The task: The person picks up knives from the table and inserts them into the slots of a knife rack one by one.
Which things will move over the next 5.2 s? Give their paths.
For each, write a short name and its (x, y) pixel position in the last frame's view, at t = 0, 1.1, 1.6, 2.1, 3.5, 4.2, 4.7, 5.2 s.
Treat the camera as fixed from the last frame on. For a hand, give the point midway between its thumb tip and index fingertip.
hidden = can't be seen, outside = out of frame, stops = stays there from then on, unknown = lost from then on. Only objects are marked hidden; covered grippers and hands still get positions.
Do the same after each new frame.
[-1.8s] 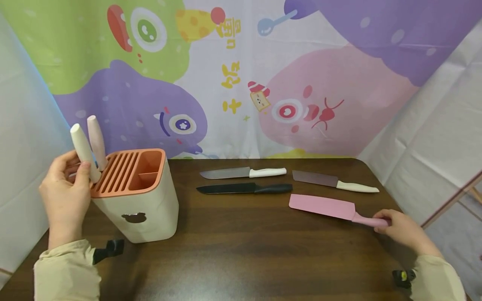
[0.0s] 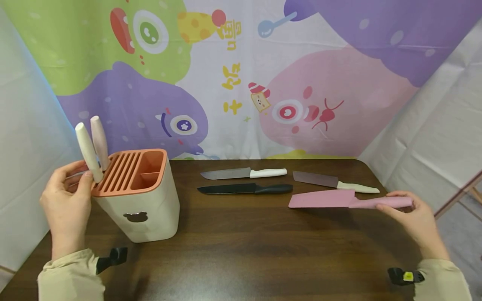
pink cleaver: (343, 200) (335, 183) (325, 175) (317, 173) (288, 186) (274, 190) (260, 199) (254, 203)
left hand: (94, 164) (99, 166) (122, 163) (146, 162) (188, 166) (220, 176) (244, 187) (251, 191)
right hand: (373, 198) (357, 168) (340, 155) (325, 153) (291, 156) (272, 164) (259, 171) (254, 176)

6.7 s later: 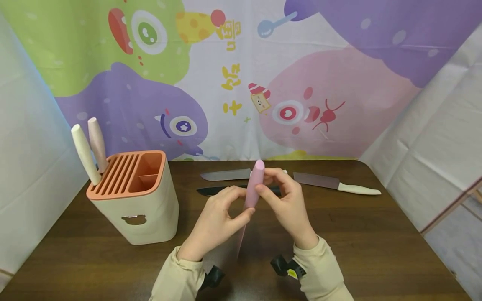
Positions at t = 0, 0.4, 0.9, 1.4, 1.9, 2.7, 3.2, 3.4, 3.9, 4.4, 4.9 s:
pink cleaver: (248, 211) (246, 210) (244, 211) (237, 207) (225, 201) (204, 189) (195, 187) (190, 185) (183, 180) (169, 174) (157, 167)
left hand: (251, 200) (249, 201) (246, 200) (239, 197) (225, 193) (205, 186) (195, 183) (188, 180) (182, 176) (165, 167) (150, 158)
right hand: (253, 178) (255, 177) (257, 176) (261, 173) (264, 171) unknown

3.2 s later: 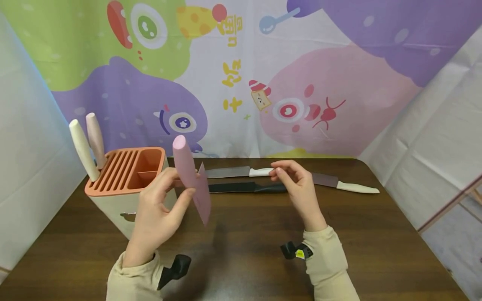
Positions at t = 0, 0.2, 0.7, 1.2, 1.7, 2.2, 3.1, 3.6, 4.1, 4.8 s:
pink cleaver: (196, 184) (190, 183) (184, 177) (170, 171) (158, 164) (143, 160) (103, 150) (84, 147) (66, 145) (61, 149)
left hand: (196, 181) (189, 177) (182, 173) (166, 164) (150, 155) (128, 152) (76, 150) unknown
right hand: (270, 166) (272, 166) (265, 174) (269, 178) (270, 179) (273, 180) (274, 188) (274, 192) stops

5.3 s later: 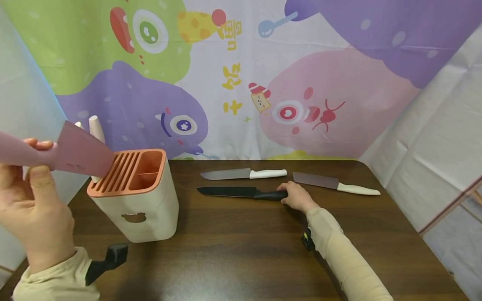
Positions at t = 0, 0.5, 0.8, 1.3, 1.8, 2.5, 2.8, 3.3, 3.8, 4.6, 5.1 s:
pink cleaver: (68, 153) (71, 155) (73, 155) (86, 159) (89, 162) (92, 165) (94, 165) (95, 167) (98, 168) stops

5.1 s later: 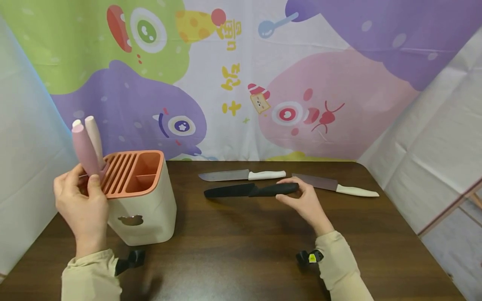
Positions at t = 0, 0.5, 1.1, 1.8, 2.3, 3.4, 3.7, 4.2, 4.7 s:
black knife: (251, 191) (250, 188) (252, 187) (255, 186) (257, 186) (264, 200) (262, 201) (255, 202) (249, 204)
left hand: (97, 167) (94, 167) (92, 168) (96, 168) (106, 167) (164, 169) (180, 170) (206, 175) (235, 189)
right hand: (273, 188) (271, 184) (272, 180) (271, 172) (270, 167) (264, 166) (262, 168) (257, 169) (254, 170)

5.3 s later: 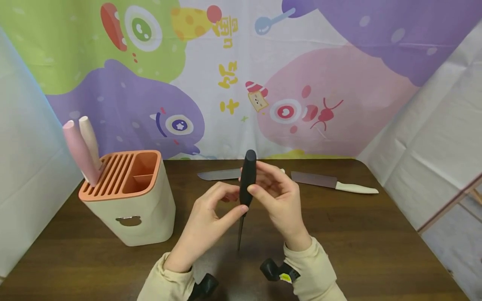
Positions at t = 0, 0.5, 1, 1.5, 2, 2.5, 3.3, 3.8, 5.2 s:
black knife: (244, 206) (244, 206) (244, 206) (243, 206) (241, 207) (240, 206) (236, 205) (230, 203) (203, 185)
left hand: (244, 199) (244, 199) (244, 198) (244, 197) (243, 196) (242, 197) (238, 195) (232, 192) (202, 179)
right hand: (248, 173) (246, 175) (248, 177) (248, 177) (248, 177) (248, 177) (250, 180) (252, 180) (258, 176)

